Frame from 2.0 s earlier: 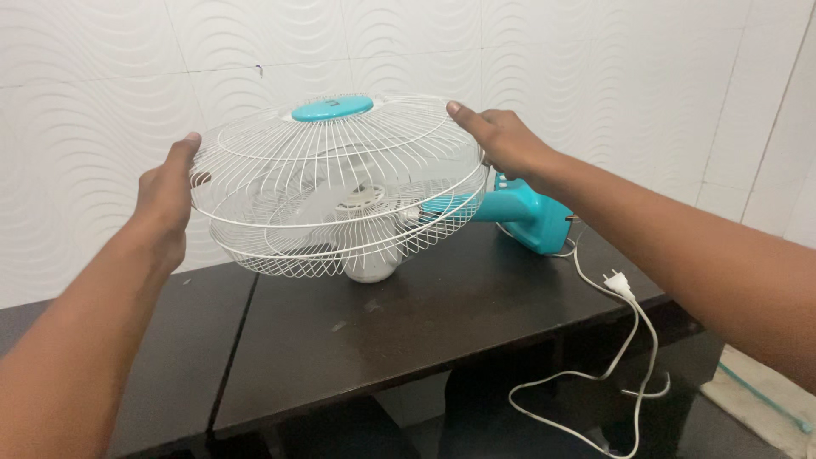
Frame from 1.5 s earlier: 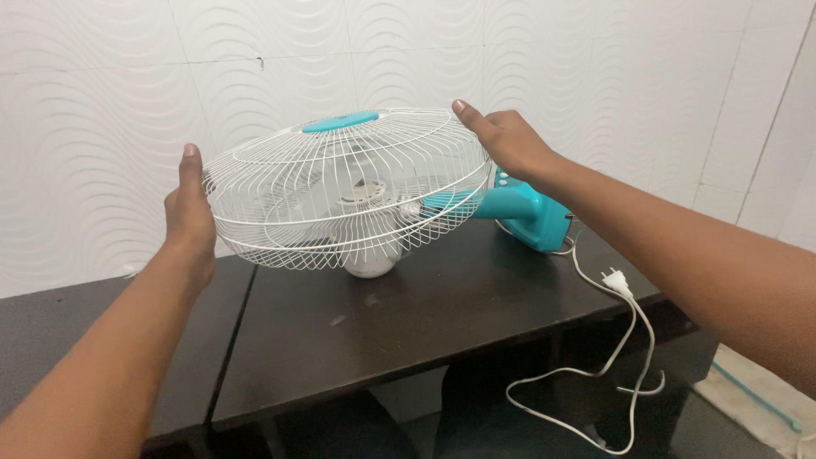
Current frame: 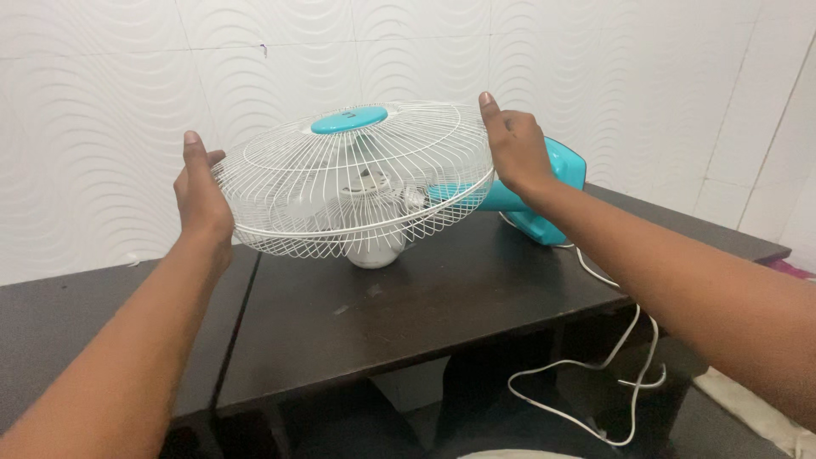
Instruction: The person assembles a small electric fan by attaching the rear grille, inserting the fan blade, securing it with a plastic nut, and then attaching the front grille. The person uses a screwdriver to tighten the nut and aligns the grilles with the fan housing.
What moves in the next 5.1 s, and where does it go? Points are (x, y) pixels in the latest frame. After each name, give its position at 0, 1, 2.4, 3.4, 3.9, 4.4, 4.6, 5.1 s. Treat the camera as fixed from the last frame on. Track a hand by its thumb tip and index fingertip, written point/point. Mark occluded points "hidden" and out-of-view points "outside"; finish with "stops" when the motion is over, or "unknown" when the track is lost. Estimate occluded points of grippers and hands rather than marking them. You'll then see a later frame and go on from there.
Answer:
left hand: (189, 138)/(224, 158) (188, 147)/(221, 165) (210, 167)/(237, 171) (209, 151)/(223, 168) (203, 141)/(225, 164) (207, 142)/(228, 163) (207, 149)/(227, 166) (202, 144)/(208, 157)
right hand: (485, 95)/(505, 150) (483, 98)/(499, 154) (504, 102)/(492, 146) (492, 94)/(493, 139) (490, 87)/(492, 133) (492, 94)/(486, 126) stops

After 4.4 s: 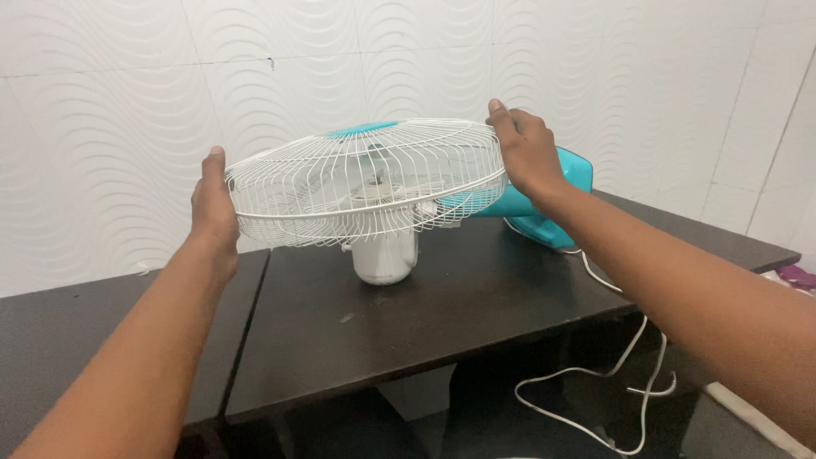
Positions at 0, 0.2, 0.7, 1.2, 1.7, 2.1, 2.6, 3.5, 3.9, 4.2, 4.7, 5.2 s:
white wire front grille with teal cap: (366, 167) (366, 167) (363, 168) (353, 164) (351, 176) (343, 171) (362, 167) stops
small green screwdriver: hidden hidden hidden (499, 79) (446, 71) hidden hidden hidden hidden hidden hidden hidden
left hand: (216, 154)/(236, 174) (216, 161)/(235, 176) (211, 156)/(217, 169) (335, 109)/(320, 124) (326, 115)/(305, 119) (228, 146)/(230, 175) (272, 144)/(259, 164) (261, 140)/(248, 162) (244, 134)/(246, 150) (221, 124)/(242, 146) (214, 114)/(243, 140) (214, 119)/(244, 145)
right hand: (493, 102)/(488, 133) (492, 102)/(486, 131) (493, 105)/(490, 130) (470, 75)/(477, 87) (430, 97)/(437, 89) (440, 96)/(459, 109) (481, 90)/(490, 132) (496, 90)/(485, 134) (496, 90)/(490, 138) (499, 90)/(495, 136) stops

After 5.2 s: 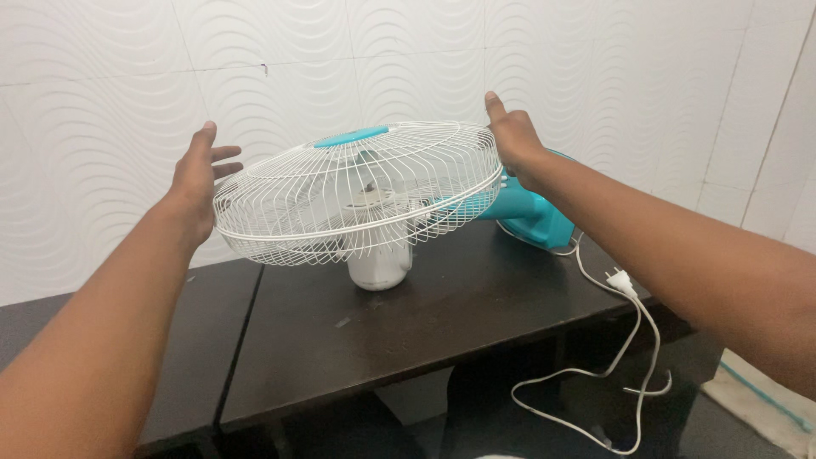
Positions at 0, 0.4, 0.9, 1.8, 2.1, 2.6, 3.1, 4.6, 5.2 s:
left hand: (207, 129)/(238, 154) (208, 127)/(242, 152) (208, 120)/(246, 148) (220, 130)/(248, 154) (254, 129)/(249, 145) (325, 125)/(308, 122) (355, 143)/(352, 137) (366, 132)/(354, 132) (346, 125)/(331, 126)
right hand: (489, 95)/(489, 138) (489, 97)/(489, 139) (491, 100)/(487, 144) (491, 101)/(485, 143) (492, 95)/(482, 141) (471, 92)/(485, 114) (450, 108)/(465, 123) (451, 106)/(463, 125) (469, 101)/(478, 125)

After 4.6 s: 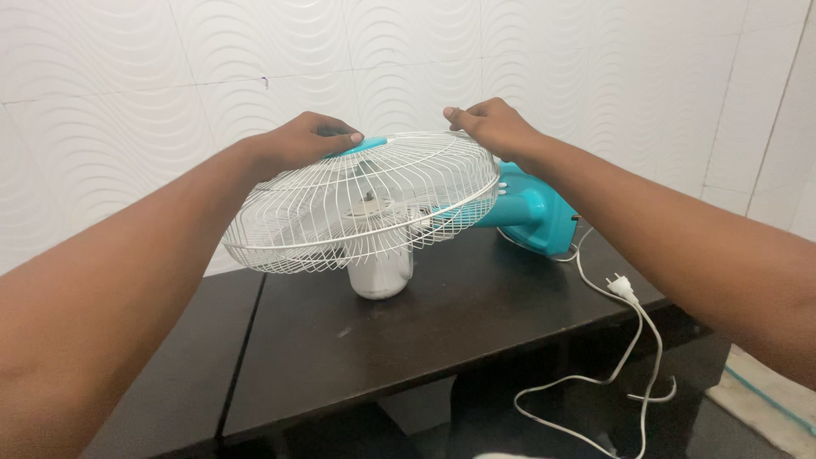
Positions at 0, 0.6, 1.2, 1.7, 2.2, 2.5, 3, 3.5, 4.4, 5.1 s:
white wire front grille with teal cap: (360, 187) (353, 194) (347, 159) (171, 164) (167, 273) (167, 252) (217, 287) (278, 308) stops
teal and white fan body with rear grille: (417, 221) (417, 221) (417, 221) (411, 226) (404, 215) (401, 219) (464, 195) stops
small green screwdriver: hidden hidden hidden (422, 163) (439, 187) (449, 200) (464, 222) (390, 245) (290, 276) (283, 277)
left hand: (361, 142)/(350, 141) (341, 135)/(327, 136) (300, 213)/(309, 137) (36, 157)/(55, 151) outside/(14, 316) outside/(8, 295) (72, 322)/(82, 329) (184, 321)/(137, 264) (284, 355)/(284, 313) (284, 354)/(281, 311)
right hand: (445, 114)/(457, 132) (463, 109)/(473, 132) (445, 103)/(450, 125) (386, 180)/(392, 183) (367, 297)/(362, 249) (381, 279)/(379, 258) (454, 239)/(462, 229) (308, 304)/(329, 308) (284, 277)/(284, 276) (276, 283)/(274, 279)

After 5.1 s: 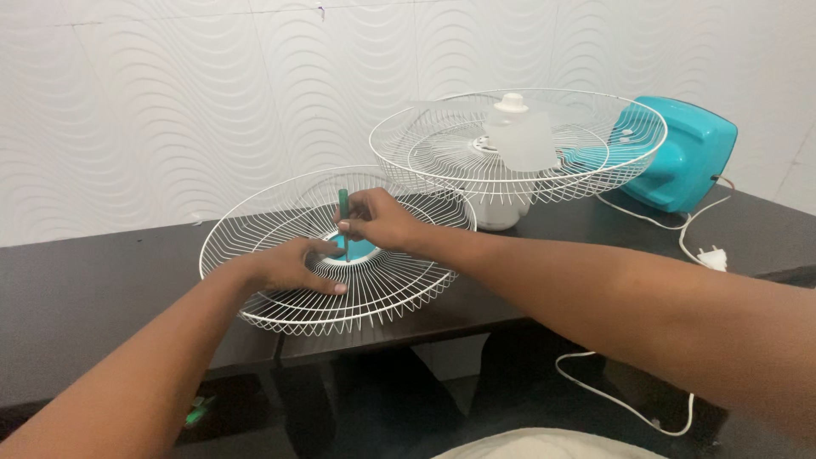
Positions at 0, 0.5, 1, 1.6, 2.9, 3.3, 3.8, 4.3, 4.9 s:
white wire front grille with teal cap: (340, 249) (340, 248) (340, 248) (339, 251) (335, 244) (328, 244) stops
small green screwdriver: (344, 221) (339, 220) (342, 220) (335, 226) (335, 222) (331, 221) (329, 221) (326, 221) (325, 227)
left hand: (344, 295)/(337, 255) (343, 295)/(340, 257) (344, 294)/(339, 255) (344, 293)/(332, 257) (320, 328)/(320, 294) (280, 313)/(338, 276) (282, 325)/(323, 287) (271, 323)/(327, 287) (295, 315)/(325, 282)
right hand: (338, 226)/(336, 221) (334, 231)/(337, 224) (329, 234)/(335, 202) (325, 207)/(321, 198) (319, 197)/(331, 193) (316, 203)/(329, 191) (323, 199)/(323, 191) (309, 206)/(328, 195) (323, 222)/(325, 219)

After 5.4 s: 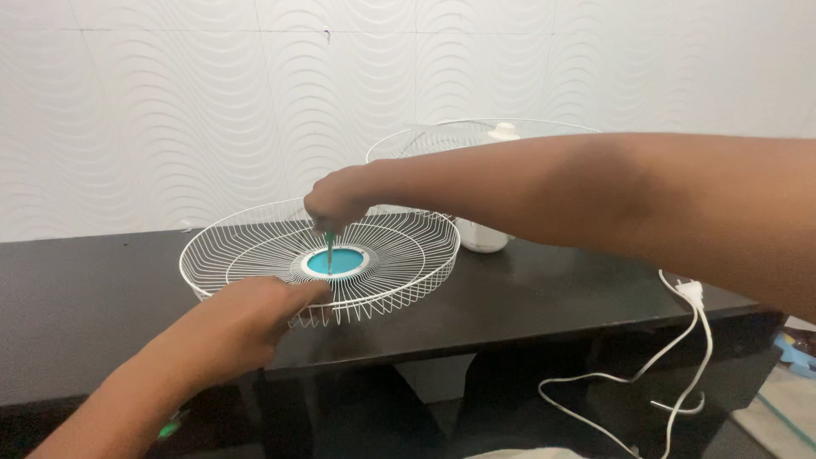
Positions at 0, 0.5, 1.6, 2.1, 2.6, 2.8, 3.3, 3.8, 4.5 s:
small green screwdriver: (330, 242) (324, 241) (327, 247) (322, 257) (320, 264) (320, 263) (313, 257) (317, 263) (311, 264)
left hand: (287, 325)/(333, 295) (290, 329)/(334, 299) (305, 365)/(325, 320) (309, 338)/(313, 314) (306, 337)/(309, 320) (308, 334)/(310, 319) (302, 340)/(299, 327) (302, 344)/(301, 331) (292, 343)/(291, 333)
right hand: (317, 238)/(339, 229) (329, 237)/(323, 244) (333, 239)/(325, 247) (328, 252)/(324, 257) (331, 257)/(331, 251) (334, 257)/(334, 248) (318, 254)/(322, 247) (321, 258)/(335, 246) (318, 251)/(323, 245)

